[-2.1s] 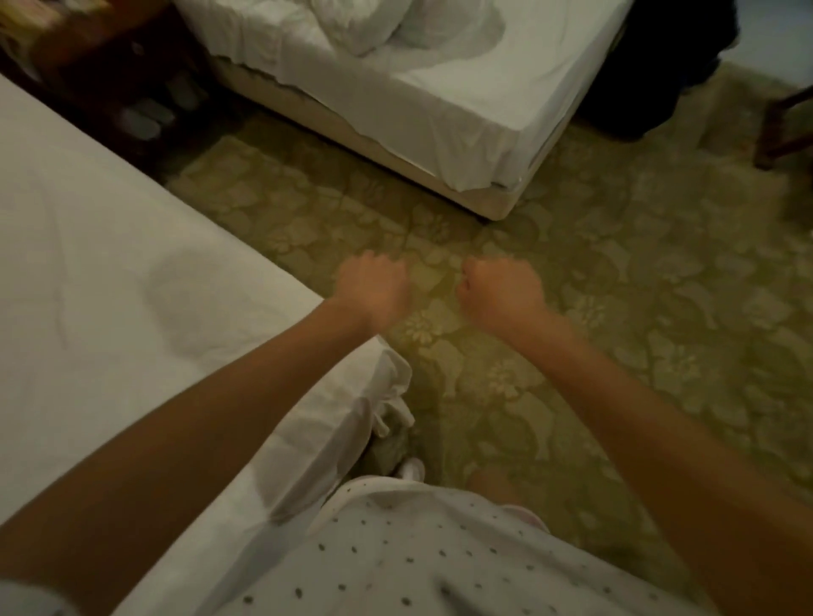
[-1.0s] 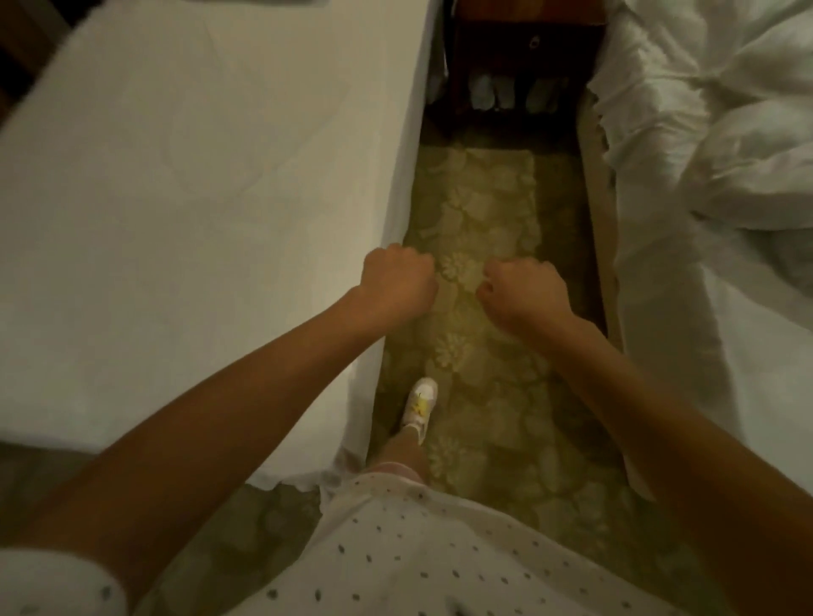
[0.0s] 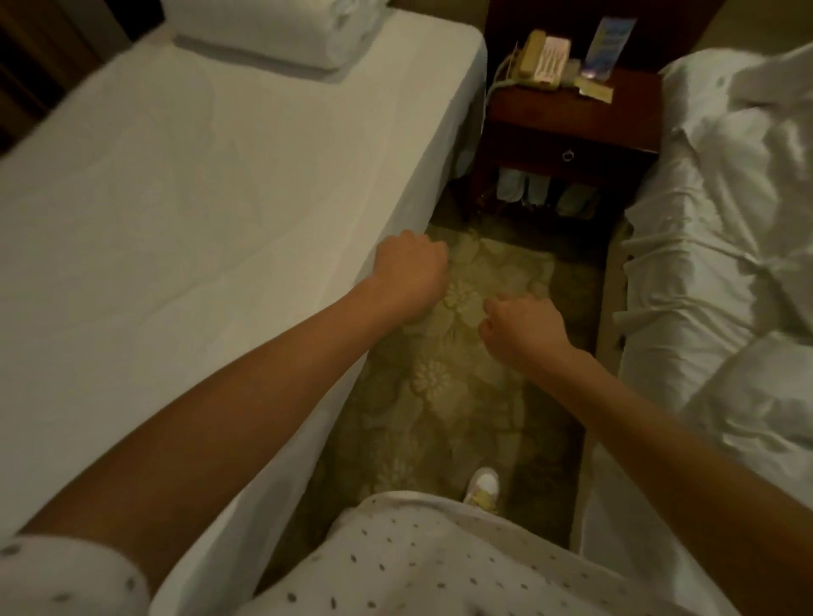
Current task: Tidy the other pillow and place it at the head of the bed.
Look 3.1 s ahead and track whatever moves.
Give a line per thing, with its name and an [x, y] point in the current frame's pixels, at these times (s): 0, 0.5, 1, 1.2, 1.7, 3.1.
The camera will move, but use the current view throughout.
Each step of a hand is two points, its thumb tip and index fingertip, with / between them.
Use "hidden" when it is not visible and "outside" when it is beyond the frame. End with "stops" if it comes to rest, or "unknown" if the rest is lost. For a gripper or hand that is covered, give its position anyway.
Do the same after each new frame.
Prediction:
left hand: [433, 257]/[429, 264] [532, 187]/[520, 189] [597, 111]/[590, 110] [650, 93]/[641, 92] [780, 88]/[771, 88] outside
right hand: [484, 310]/[491, 305] [572, 215]/[572, 211] [643, 110]/[647, 110] [676, 113]/[680, 116] [796, 105]/[798, 112] outside

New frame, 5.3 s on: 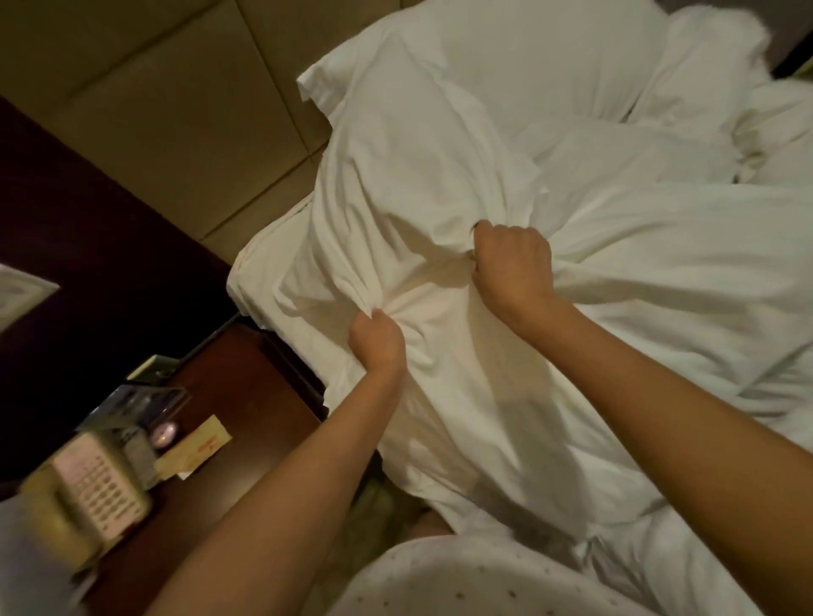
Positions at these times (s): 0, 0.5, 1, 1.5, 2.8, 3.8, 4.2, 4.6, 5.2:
white pillow: [495, 324] [426, 500] outside outside outside outside outside outside outside
left hand: [372, 313]/[370, 312] [250, 533]/[254, 518] outside outside outside outside outside outside outside
right hand: [500, 242]/[487, 245] [406, 437]/[413, 444] outside outside outside outside outside outside outside

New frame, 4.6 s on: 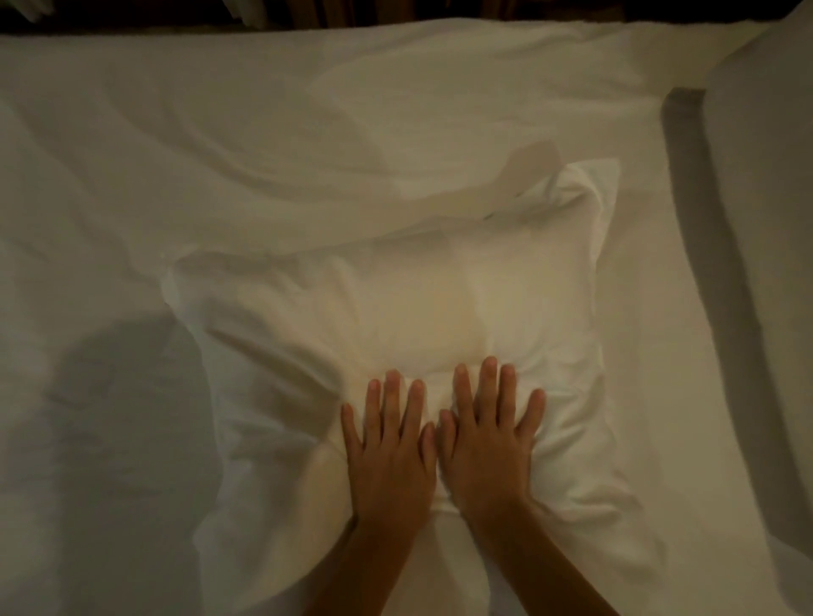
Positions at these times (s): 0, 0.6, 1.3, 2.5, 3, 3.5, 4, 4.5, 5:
white pillow: [413, 438] [403, 427] [403, 419] [416, 515] [407, 466] [408, 435] [413, 505] [433, 567] outside
left hand: [422, 427]/[409, 384] [406, 294]/[386, 258] [407, 318]/[391, 286] [438, 477]/[414, 427] [423, 490]/[405, 439] [428, 471]/[410, 428] [431, 486]/[411, 433] outside/[436, 567] outside
right hand: [452, 412]/[471, 369] [454, 278]/[469, 243] [444, 311]/[462, 272] [489, 452]/[504, 397] [480, 494]/[508, 445] [473, 470]/[498, 428] [485, 480]/[510, 431] outside/[566, 563] outside

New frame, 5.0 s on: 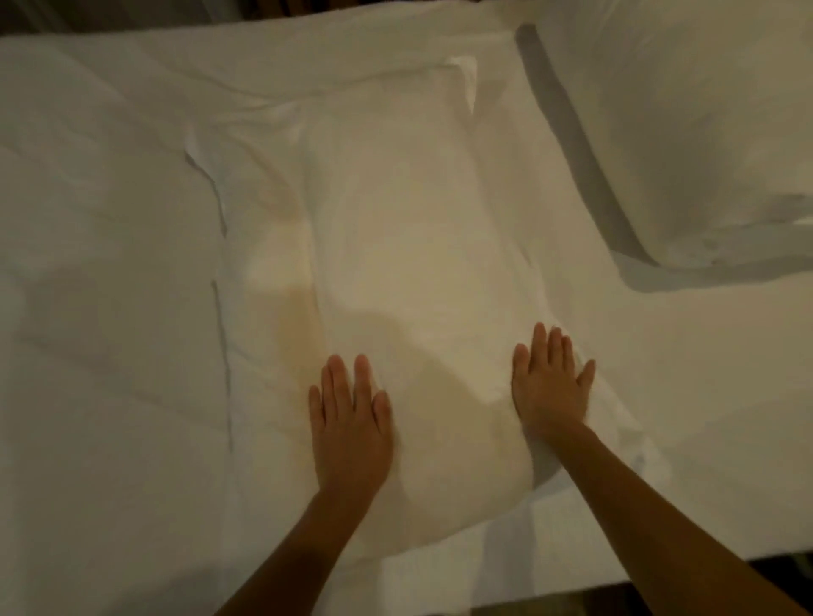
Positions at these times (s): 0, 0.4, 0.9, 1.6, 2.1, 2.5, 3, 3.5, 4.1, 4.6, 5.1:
white pillow: [387, 305] [393, 328] [390, 325] [369, 264] [391, 213] [616, 67] outside outside outside outside outside
left hand: [375, 398]/[354, 363] [342, 430]/[324, 396] [332, 373]/[298, 345] [305, 241]/[254, 269] [302, 172]/[299, 210] outside/[464, 32] outside outside outside outside outside
right hand: [525, 349]/[547, 326] [473, 397]/[491, 353] [454, 356]/[482, 314] [418, 229]/[472, 238] [458, 156]/[487, 159] outside outside outside outside outside outside

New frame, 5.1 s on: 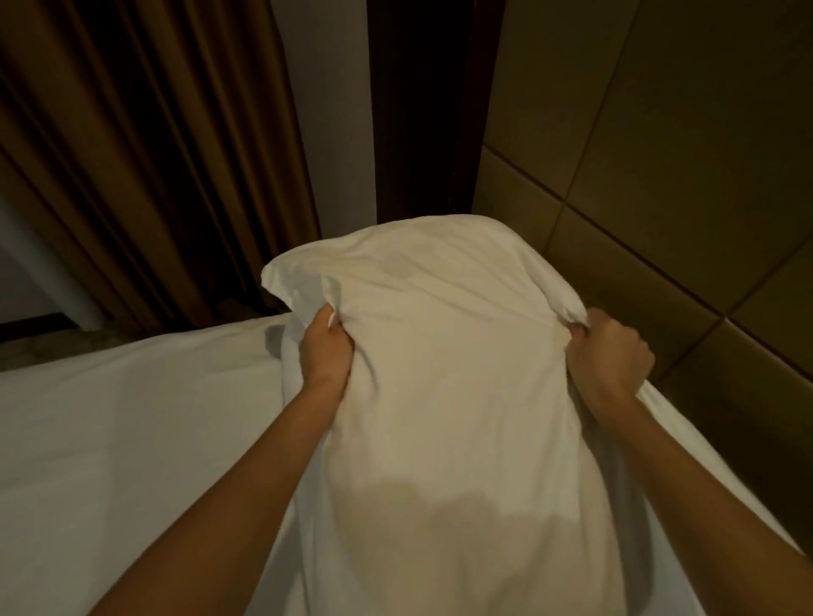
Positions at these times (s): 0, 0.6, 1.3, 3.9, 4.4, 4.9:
white pillow: [457, 413] [448, 414] [453, 454] hidden hidden [529, 578]
left hand: [339, 318]/[356, 320] [323, 361]/[294, 320] [507, 466]/[486, 409] unknown
right hand: [586, 323]/[592, 330] [541, 331]/[563, 294] [552, 406]/[567, 378] unknown

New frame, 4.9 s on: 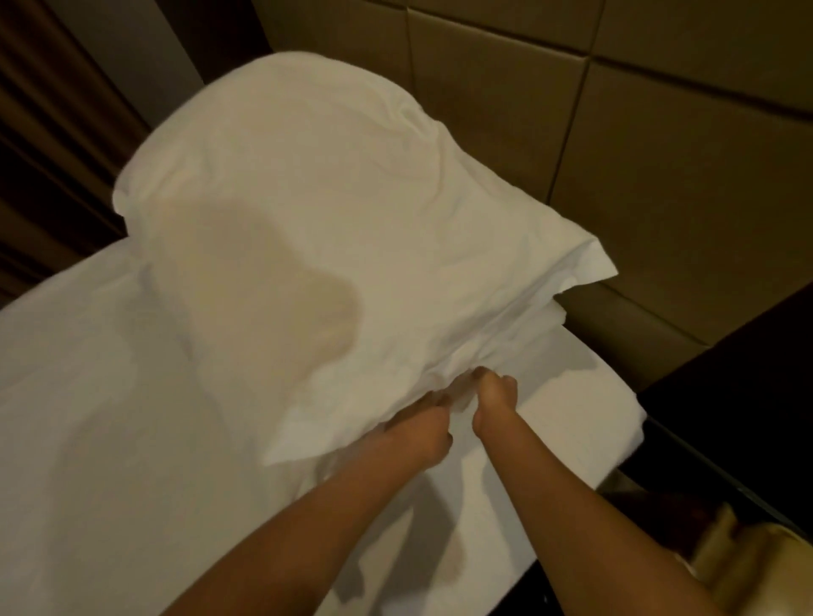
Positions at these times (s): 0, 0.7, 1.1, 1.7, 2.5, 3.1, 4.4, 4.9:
white pillow: [337, 254] [323, 231] [327, 235] [318, 223] [337, 230] [335, 211] [344, 228] [343, 239]
left hand: [445, 427]/[445, 397] [350, 224]/[332, 200] [356, 257]/[343, 241] [306, 169]/[285, 150] [319, 175]/[304, 158] [333, 142]/[319, 123] [349, 188]/[343, 169] [353, 215]/[347, 196]
right hand: [474, 370]/[490, 377] [438, 195]/[461, 158] [420, 165]/[437, 153] [393, 132]/[410, 132] [455, 123]/[477, 155] [475, 85]/[467, 88] [530, 168]/[533, 172] [514, 191]/[537, 217]

